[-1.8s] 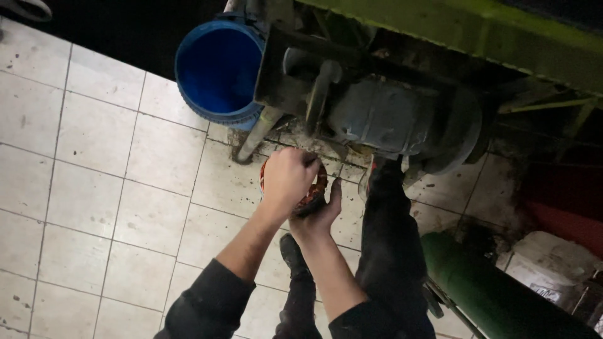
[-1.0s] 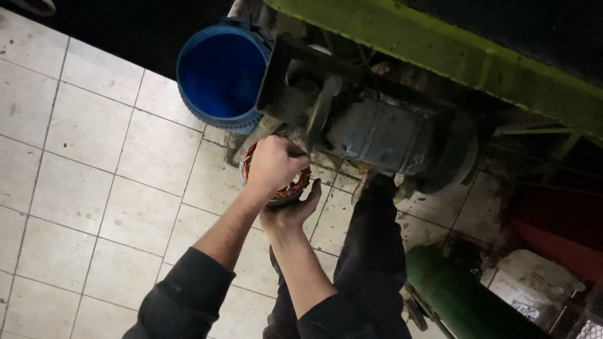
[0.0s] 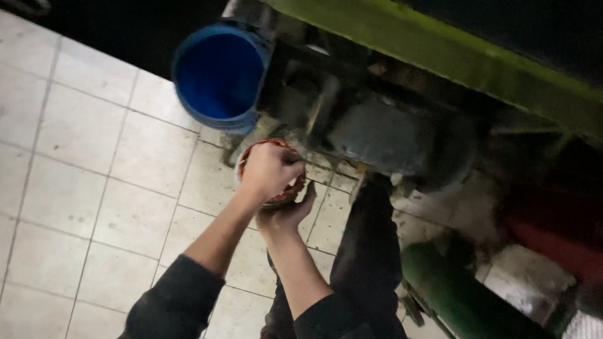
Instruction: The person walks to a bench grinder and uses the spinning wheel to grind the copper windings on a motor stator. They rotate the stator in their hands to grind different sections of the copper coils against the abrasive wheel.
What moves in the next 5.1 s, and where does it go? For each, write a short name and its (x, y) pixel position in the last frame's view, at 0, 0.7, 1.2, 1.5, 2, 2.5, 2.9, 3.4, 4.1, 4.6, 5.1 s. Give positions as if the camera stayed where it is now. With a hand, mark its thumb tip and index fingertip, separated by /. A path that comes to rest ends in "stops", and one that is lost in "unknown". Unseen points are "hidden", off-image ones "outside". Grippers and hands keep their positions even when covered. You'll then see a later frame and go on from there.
motor stator with copper windings: (271, 173) (274, 230) (288, 242) (292, 248) (288, 246) (284, 258) (281, 260) (277, 261) (274, 255) (277, 225) (276, 211)
left hand: (302, 166)/(298, 163) (248, 194)/(247, 179) (268, 221)/(284, 207) (267, 227)/(284, 212) (263, 234)/(274, 216) (275, 233)/(276, 221) (274, 231)/(274, 220) (269, 233)/(273, 220) (276, 222)/(275, 201) (255, 216)/(262, 192) (255, 195)/(257, 178)
right hand: (315, 191)/(290, 167) (311, 203)/(295, 211) (318, 206)/(316, 199) (312, 205)/(308, 203) (302, 205)/(294, 206) (303, 215)/(294, 229) (299, 221)/(284, 235) (291, 222)/(275, 236) (300, 215)/(285, 230) (301, 186)/(296, 182) (301, 167)/(293, 166)

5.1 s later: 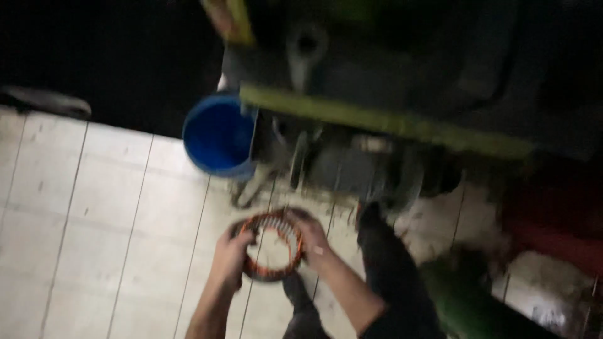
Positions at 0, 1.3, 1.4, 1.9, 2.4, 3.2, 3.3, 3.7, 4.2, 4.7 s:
motor stator with copper windings: (271, 247) (294, 240) (293, 239) (286, 230) (284, 227) (281, 227) stops
left hand: (252, 234)/(253, 219) (300, 212)/(293, 204) (301, 212)/(290, 204) (296, 202)/(285, 199) (293, 201)/(285, 196) (290, 200)/(284, 195) stops
right hand: (289, 206)/(283, 207) (330, 219)/(304, 225) (329, 220)/(306, 222) (324, 213)/(300, 215) (320, 210)/(296, 212) (317, 211)/(296, 216) (316, 211)/(296, 217) (317, 211)/(294, 213) (314, 214)/(292, 215) (312, 214)/(290, 218)

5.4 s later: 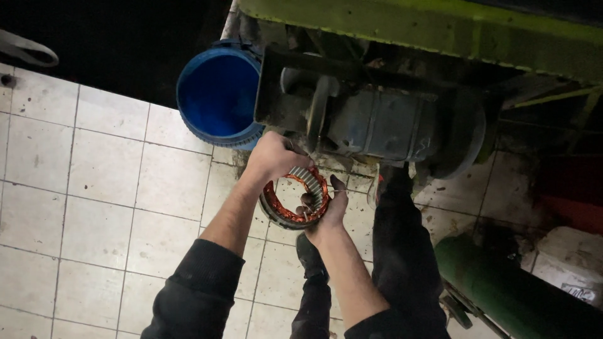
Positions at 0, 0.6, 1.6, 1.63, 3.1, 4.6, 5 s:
motor stator with copper windings: (295, 195) (295, 196) (294, 196) (294, 196) (292, 200) (327, 196) (324, 196)
left hand: (309, 165)/(301, 159) (307, 166)/(301, 160) (309, 165)/(303, 158) (309, 164)/(303, 158) (304, 169)/(299, 163) (324, 163)/(324, 162) (324, 164)/(323, 161)
right hand: (336, 180)/(309, 183) (336, 180)/(309, 183) (329, 178)/(309, 177) (329, 178)/(309, 177) (326, 181)/(308, 184) (356, 172)/(358, 164) (355, 172)/(352, 165)

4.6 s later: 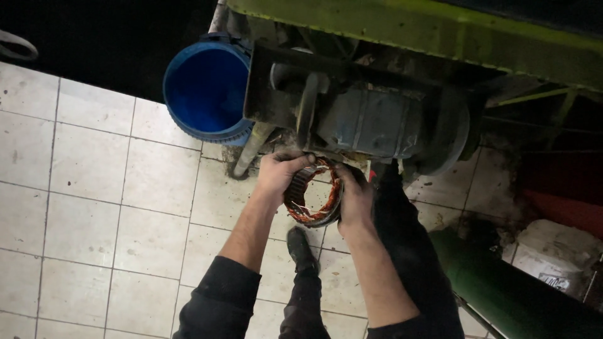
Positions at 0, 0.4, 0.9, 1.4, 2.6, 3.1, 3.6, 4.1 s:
motor stator with copper windings: (313, 191) (310, 191) (310, 193) (309, 192) (310, 192) (312, 194) (294, 208) (290, 256)
left hand: (310, 159)/(309, 157) (309, 160)/(308, 157) (310, 163)/(309, 159) (310, 160)/(308, 157) (314, 163)/(310, 163) (316, 162)/(312, 159) (275, 208)/(271, 185) (272, 244)/(290, 231)
right hand: (341, 168)/(343, 160) (339, 168)/(337, 161) (341, 170)/(339, 164) (340, 169)/(336, 162) (342, 172)/(332, 165) (344, 170)/(336, 169) (334, 179)/(325, 178) (297, 210)/(292, 205)

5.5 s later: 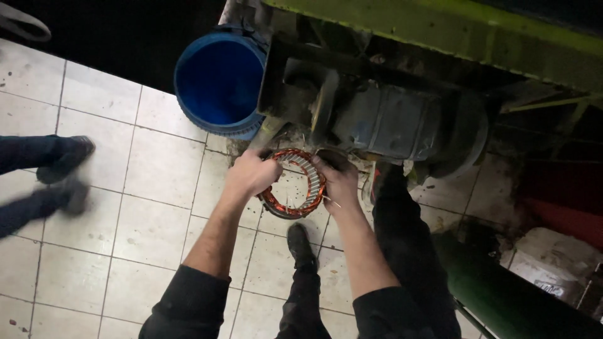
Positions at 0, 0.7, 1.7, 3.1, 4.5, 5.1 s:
motor stator with copper windings: (291, 184) (287, 182) (288, 182) (299, 203) (314, 192) (311, 193)
left hand: (275, 171)/(266, 152) (270, 172)/(260, 147) (271, 172)/(262, 149) (280, 199)/(278, 185) (321, 158)/(315, 151) (318, 161)/(312, 157)
right hand: (315, 158)/(317, 152) (312, 156)/(318, 151) (311, 158)/(317, 152) (315, 173)/(317, 165) (345, 176)/(322, 173) (337, 178)/(316, 176)

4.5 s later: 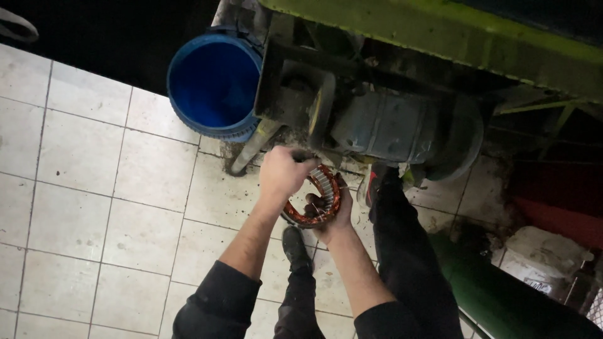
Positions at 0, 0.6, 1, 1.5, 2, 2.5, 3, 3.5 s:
motor stator with copper windings: (310, 196) (308, 197) (304, 207) (272, 229) (269, 228) (254, 218) (252, 232) (251, 233)
left hand: (318, 162)/(311, 155) (314, 164)/(308, 161) (304, 174)/(296, 163) (256, 198)/(259, 188) (253, 196)/(254, 186) (221, 204)/(214, 194) (214, 223)/(208, 210) (221, 225)/(220, 221)
right hand: (341, 179)/(318, 176) (333, 181)/(312, 179) (324, 183)/(302, 176) (297, 194)/(275, 209) (296, 194)/(276, 211) (260, 207)/(240, 217) (263, 197)/(243, 201) (262, 192)/(239, 195)

